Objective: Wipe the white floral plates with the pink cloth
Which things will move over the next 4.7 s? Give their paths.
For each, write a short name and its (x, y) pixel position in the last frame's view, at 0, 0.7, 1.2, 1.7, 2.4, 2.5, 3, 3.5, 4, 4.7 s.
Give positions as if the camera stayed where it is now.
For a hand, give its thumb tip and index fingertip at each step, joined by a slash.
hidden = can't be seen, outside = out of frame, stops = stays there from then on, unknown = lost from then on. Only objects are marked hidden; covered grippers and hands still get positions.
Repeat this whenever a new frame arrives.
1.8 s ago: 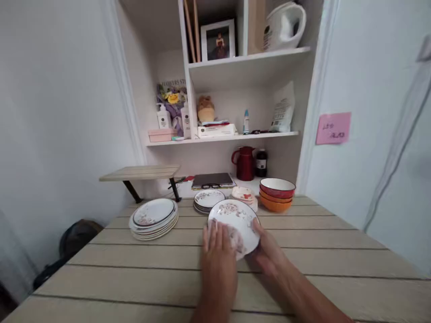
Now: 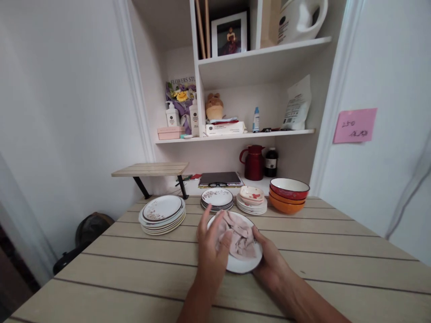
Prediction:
white floral plate with dark rim: (235, 242) (241, 247) (239, 249) (241, 250) stops
pink cloth: (237, 238) (239, 242) (238, 244) (240, 267) (240, 262) (233, 254) (238, 270) (240, 260) (243, 245) (237, 250)
left hand: (227, 232)/(223, 214) (221, 228)/(236, 223) (219, 229)/(224, 220) (218, 229)/(234, 226) (217, 229)/(238, 229) (218, 228)/(236, 226) (216, 227)/(235, 226) (219, 228)/(238, 227) stops
right hand: (248, 228)/(234, 228) (247, 226)/(242, 222) (257, 223)/(261, 201) (251, 268)/(236, 259) (251, 261)/(235, 258) (240, 249)/(225, 239) (243, 262)/(228, 254) (254, 259)/(237, 250) (252, 248)/(240, 226) (261, 266)/(233, 246)

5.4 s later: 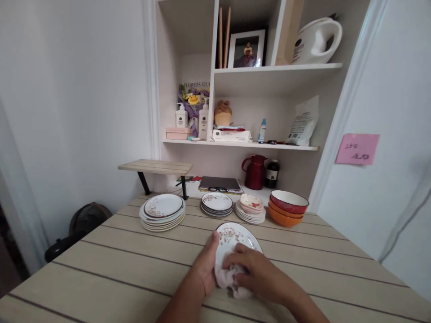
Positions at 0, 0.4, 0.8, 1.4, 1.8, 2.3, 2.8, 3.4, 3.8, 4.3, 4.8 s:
white floral plate with dark rim: (240, 256) (239, 258) (238, 257) (238, 257) (240, 259) (238, 258) (244, 266) (238, 260) (241, 259) (237, 257) (239, 256)
pink cloth: (232, 277) (233, 241) (229, 262) (230, 268) (238, 239) (227, 240) (229, 277) (250, 282) (232, 237) (228, 250) (232, 279)
right hand: (241, 282)/(225, 271) (245, 241)/(235, 232) (237, 262)/(225, 252) (239, 269)/(230, 259) (246, 243)/(242, 235) (234, 243)/(226, 220) (242, 275)/(228, 266) (260, 279)/(249, 272) (243, 239)/(233, 227) (234, 247)/(222, 225) (236, 276)/(227, 269)

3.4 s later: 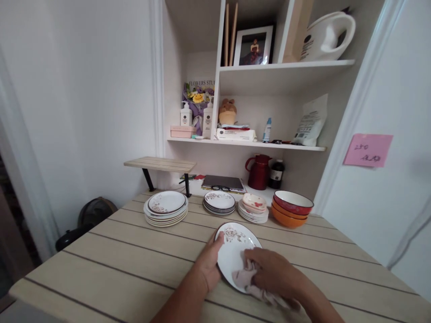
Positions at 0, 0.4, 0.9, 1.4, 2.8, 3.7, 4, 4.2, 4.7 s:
pink cloth: (251, 280) (234, 235) (230, 247) (233, 276) (232, 256) (244, 250) (230, 270) (232, 239) (227, 260)
left hand: (224, 232)/(230, 229) (222, 228)/(237, 230) (221, 228)/(237, 231) (220, 229)/(239, 237) (221, 227)/(242, 235) stops
right hand: (261, 277)/(250, 270) (245, 237)/(236, 225) (236, 245)/(224, 223) (237, 273)/(228, 265) (245, 261)/(224, 242) (256, 253)/(242, 249) (244, 269)/(227, 271) (241, 241)/(227, 237) (236, 259)/(222, 261)

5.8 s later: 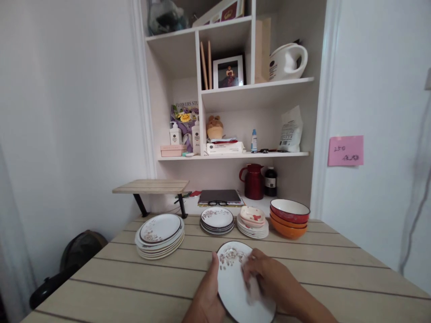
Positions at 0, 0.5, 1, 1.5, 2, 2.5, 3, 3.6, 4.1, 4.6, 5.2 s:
pink cloth: (252, 285) (247, 282) (241, 278) (236, 275) (233, 299) (262, 304) (240, 256) (234, 259) (233, 259) (245, 314) (259, 305)
left hand: (219, 251)/(244, 257) (223, 252)/(238, 253) (222, 255)/(235, 256) (224, 257)/(235, 254) (227, 259)/(236, 261) (227, 260)/(233, 257) (227, 258)/(233, 253) (218, 253)/(238, 255) (217, 253)/(237, 253) (215, 253)/(240, 257) (217, 253)/(239, 256)

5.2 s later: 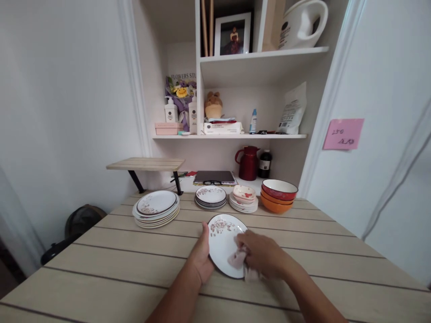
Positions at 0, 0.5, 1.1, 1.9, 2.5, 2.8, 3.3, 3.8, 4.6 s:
pink cloth: (242, 262) (220, 232) (237, 272) (227, 265) (241, 259) (223, 255) (243, 256) (234, 233) (229, 248)
left hand: (208, 222)/(229, 226) (206, 222)/(228, 223) (207, 222)/(230, 227) (206, 222)/(230, 226) (204, 222)/(229, 224) (205, 221)/(230, 226) (206, 221)/(230, 225) (214, 224)/(228, 223) (223, 231)/(225, 224)
right hand: (251, 256)/(241, 249) (228, 234)/(215, 218) (244, 266)/(228, 252) (235, 259)/(225, 251) (247, 253)/(239, 246) (231, 253)/(219, 240) (247, 250)/(239, 240) (242, 232)/(235, 219) (235, 250)/(222, 229)

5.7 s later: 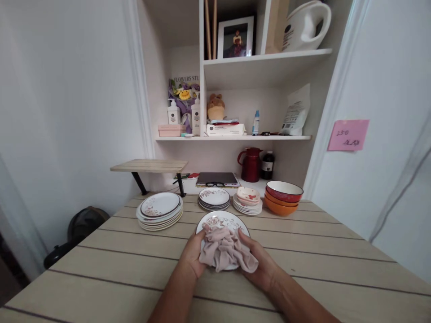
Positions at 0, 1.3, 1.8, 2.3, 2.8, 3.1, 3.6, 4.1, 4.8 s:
white floral plate with dark rim: (222, 240) (221, 243) (225, 242) (226, 237) (223, 242) (229, 233) (227, 235) (237, 226) (230, 238)
pink cloth: (226, 250) (221, 230) (232, 233) (236, 239) (223, 233) (227, 235) (246, 247) (237, 237) (219, 231)
left hand: (213, 225)/(220, 222) (220, 235)/(218, 215) (238, 246)/(245, 229) (237, 247)/(249, 247) (222, 232)/(223, 214) (226, 235)/(223, 220) (244, 252)/(246, 230) (237, 247)/(242, 231) (207, 232)/(212, 216)
right hand: (235, 229)/(220, 236) (241, 223)/(222, 226) (245, 221)/(224, 223) (248, 219)/(224, 226) (244, 221)/(223, 221) (252, 219)/(229, 217) (248, 220)/(227, 223) (259, 215)/(238, 213) (247, 219)/(230, 222)

